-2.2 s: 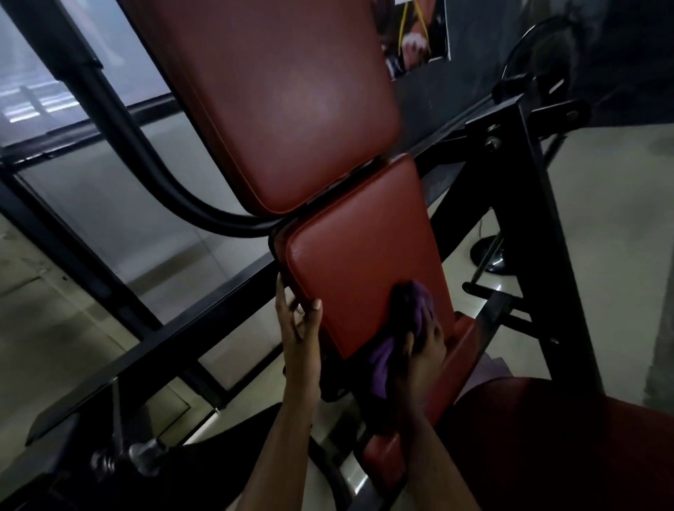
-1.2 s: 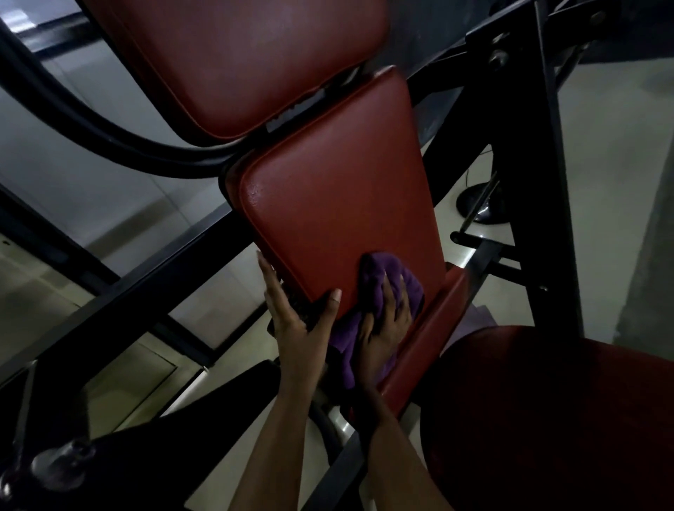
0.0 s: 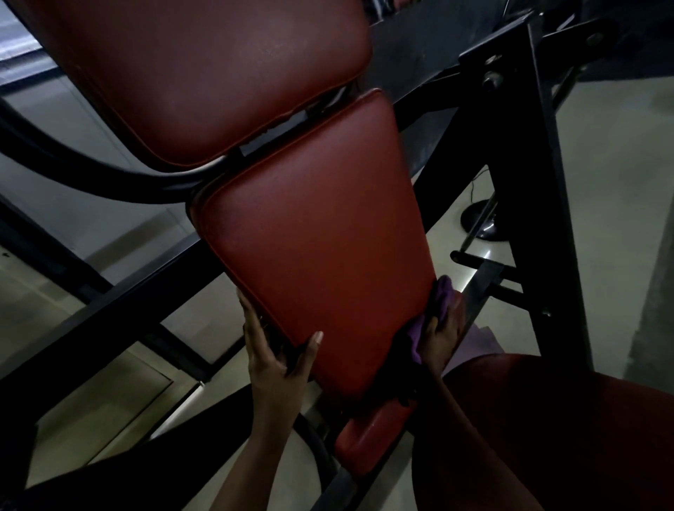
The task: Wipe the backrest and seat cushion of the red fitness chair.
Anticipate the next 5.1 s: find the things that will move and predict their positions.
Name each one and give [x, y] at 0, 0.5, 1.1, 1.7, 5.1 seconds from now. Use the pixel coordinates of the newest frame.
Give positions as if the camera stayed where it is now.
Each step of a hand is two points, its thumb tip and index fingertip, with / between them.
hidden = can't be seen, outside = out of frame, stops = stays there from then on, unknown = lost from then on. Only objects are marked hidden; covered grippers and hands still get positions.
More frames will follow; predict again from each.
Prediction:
purple towel: [377, 321] [387, 380] [309, 276] [352, 360] [327, 328]

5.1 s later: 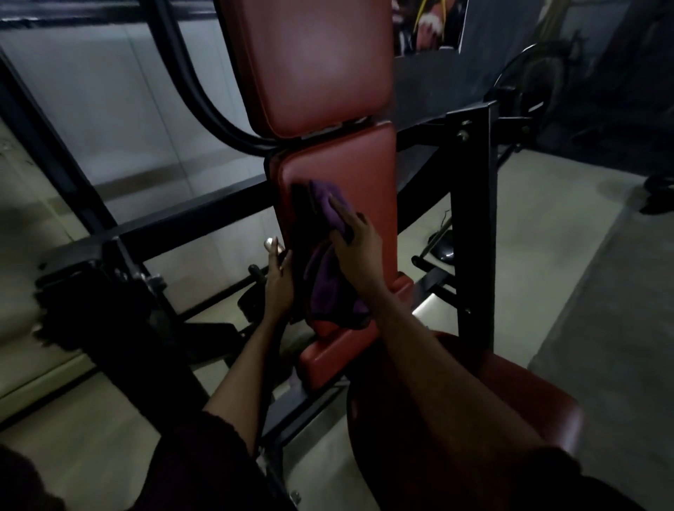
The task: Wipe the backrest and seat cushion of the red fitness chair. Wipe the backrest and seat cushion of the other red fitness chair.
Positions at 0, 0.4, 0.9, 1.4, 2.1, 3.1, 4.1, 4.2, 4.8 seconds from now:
purple towel: [331, 253] [369, 382] outside hidden hidden hidden hidden hidden hidden
left hand: [295, 251]/[279, 238] [292, 363]/[277, 357] outside unknown
right hand: [334, 232]/[331, 195] [352, 357]/[339, 328] outside unknown

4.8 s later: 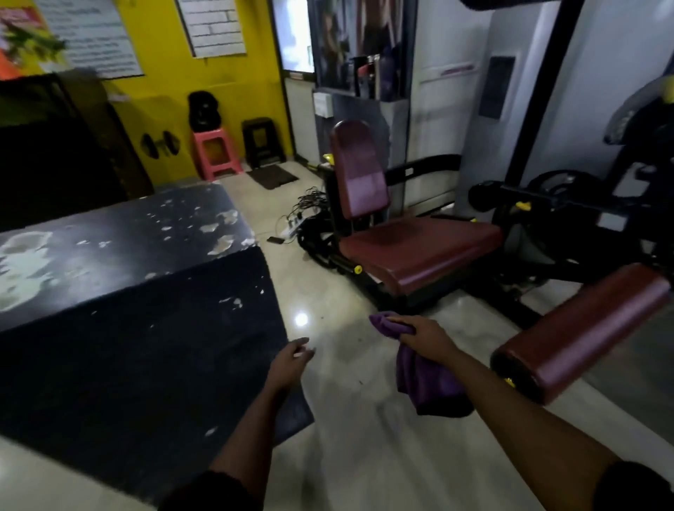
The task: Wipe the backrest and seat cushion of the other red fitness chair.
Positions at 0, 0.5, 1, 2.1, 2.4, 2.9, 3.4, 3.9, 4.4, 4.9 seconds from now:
purple towel: [423, 367] [390, 272] [391, 229] [356, 141] [345, 130] [348, 131] [359, 146] [357, 165] [359, 140] [370, 179]
left hand: [312, 351]/[310, 343] [327, 241]/[328, 240] [344, 215]/[343, 217] [336, 131]/[335, 129] [333, 136]/[336, 140] [334, 132]/[334, 132] [342, 132]/[335, 122] [342, 136]/[337, 122] [341, 137]/[337, 124] [350, 161]/[358, 157]
right hand: [401, 339]/[390, 316] [379, 251]/[375, 237] [379, 216]/[374, 208] [355, 139]/[359, 126] [340, 127]/[343, 117] [349, 121]/[355, 116] [363, 136]/[372, 136] [360, 156]/[371, 157] [359, 127]/[369, 126] [373, 167]/[383, 173]

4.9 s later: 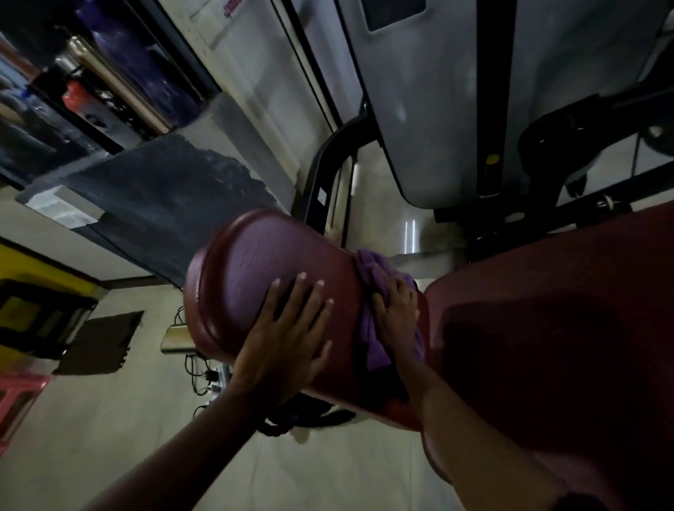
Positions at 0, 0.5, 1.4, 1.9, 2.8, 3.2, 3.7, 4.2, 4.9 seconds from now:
purple towel: [388, 316] [389, 295] [425, 390] [411, 365] [421, 344] [363, 321] [412, 307] [437, 318] [474, 335]
left hand: [323, 341]/[319, 304] [323, 338]/[318, 299] [341, 331]/[332, 301] [358, 391]/[345, 355] [364, 374]/[304, 393] [365, 377]/[305, 394] [363, 375]/[305, 392] [362, 376]/[301, 395] [389, 390]/[329, 402]
right hand: [378, 289]/[381, 268] [376, 275]/[376, 252] [422, 346]/[443, 346] [406, 324]/[410, 298] [412, 333]/[420, 314] [349, 321]/[343, 281] [409, 283]/[408, 282] unknown

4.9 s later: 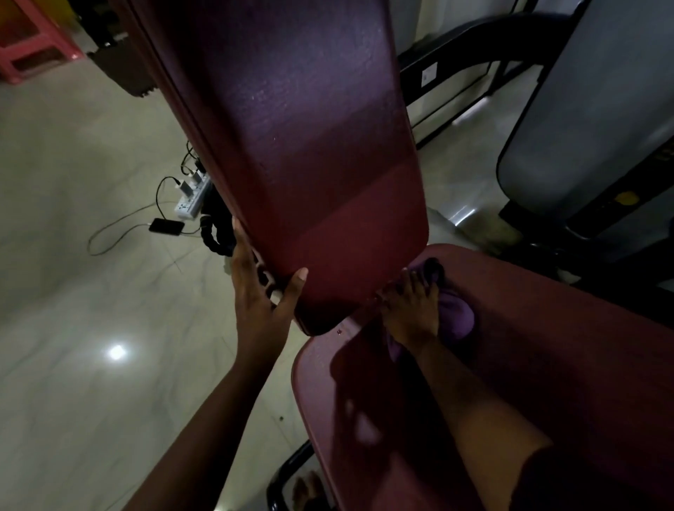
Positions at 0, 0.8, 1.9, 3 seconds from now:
purple towel: [434, 314] [394, 374] [347, 182] outside
left hand: [307, 270]/[235, 219] [296, 265]/[231, 216] [242, 201]/[178, 155] [247, 146]/[173, 94]
right hand: [387, 317]/[390, 315] [385, 343]/[380, 305] [321, 165]/[334, 110] outside

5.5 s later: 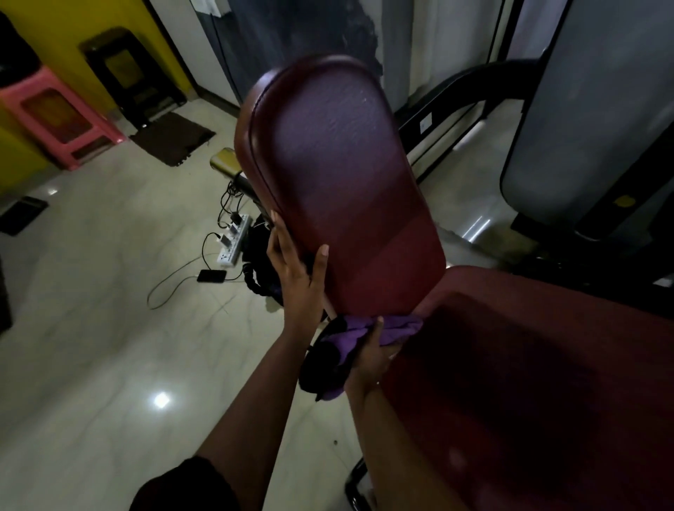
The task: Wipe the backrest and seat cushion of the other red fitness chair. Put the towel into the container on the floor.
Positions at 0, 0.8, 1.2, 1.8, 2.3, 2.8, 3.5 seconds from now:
purple towel: [350, 348] [327, 340] outside hidden hidden hidden hidden
left hand: [325, 243]/[277, 213] [290, 289]/[298, 264] [429, 386]/[451, 368] unknown
right hand: [374, 316]/[391, 338] [322, 300]/[354, 281] [476, 476]/[546, 459] unknown

